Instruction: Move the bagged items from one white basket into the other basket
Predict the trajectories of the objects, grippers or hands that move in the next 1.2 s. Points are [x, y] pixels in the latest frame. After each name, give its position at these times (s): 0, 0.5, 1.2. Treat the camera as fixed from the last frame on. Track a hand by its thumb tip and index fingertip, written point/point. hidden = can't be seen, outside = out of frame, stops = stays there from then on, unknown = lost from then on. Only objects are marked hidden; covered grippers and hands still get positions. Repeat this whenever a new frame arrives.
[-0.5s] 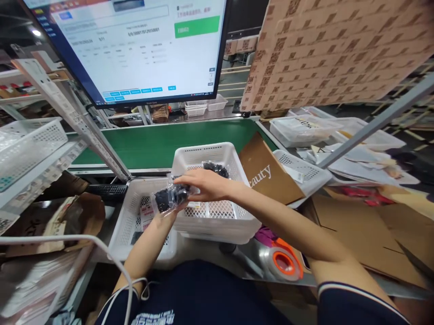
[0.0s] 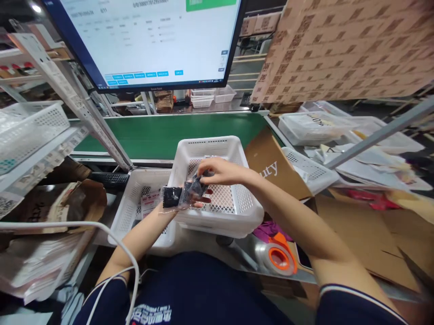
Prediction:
clear bag with black item: [172, 197] [189, 187] [199, 188]
clear bag with black item: [193, 190] [207, 180] [220, 186]
left hand: [196, 177]/[204, 184] [180, 169]/[185, 171] [163, 190]/[165, 190]
right hand: [204, 176]/[202, 176] [196, 189]/[194, 184] [212, 218]/[207, 203]

